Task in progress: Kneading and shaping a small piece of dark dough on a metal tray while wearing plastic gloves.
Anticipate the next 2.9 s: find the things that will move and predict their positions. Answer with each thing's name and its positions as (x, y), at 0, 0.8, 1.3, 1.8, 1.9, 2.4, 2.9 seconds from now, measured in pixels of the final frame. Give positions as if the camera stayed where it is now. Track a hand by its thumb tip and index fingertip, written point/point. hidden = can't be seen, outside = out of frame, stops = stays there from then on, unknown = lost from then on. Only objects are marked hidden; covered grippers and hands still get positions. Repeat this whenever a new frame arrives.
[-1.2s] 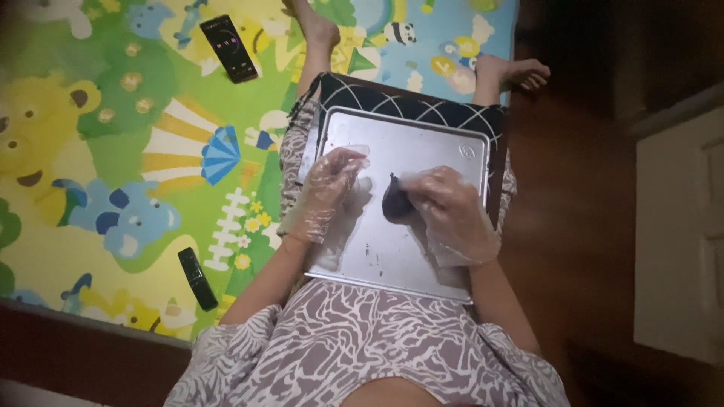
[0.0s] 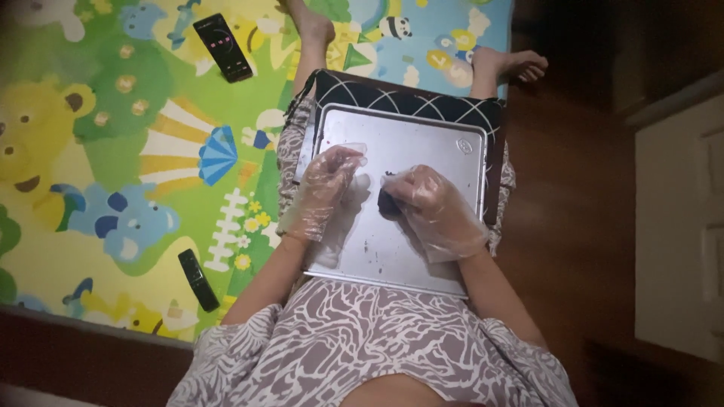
left hand: (366, 159)/(367, 153) (364, 156)/(366, 152) (364, 159)/(367, 156) (443, 255)/(437, 238) (456, 272)/(449, 261) (450, 282)/(438, 285) (396, 219)/(397, 225)
right hand: (398, 192)/(391, 188) (398, 194)/(391, 198) (402, 191)/(392, 193) (442, 163)/(432, 129) (444, 162)/(432, 126) (413, 172)/(426, 117) (378, 211)/(372, 181)

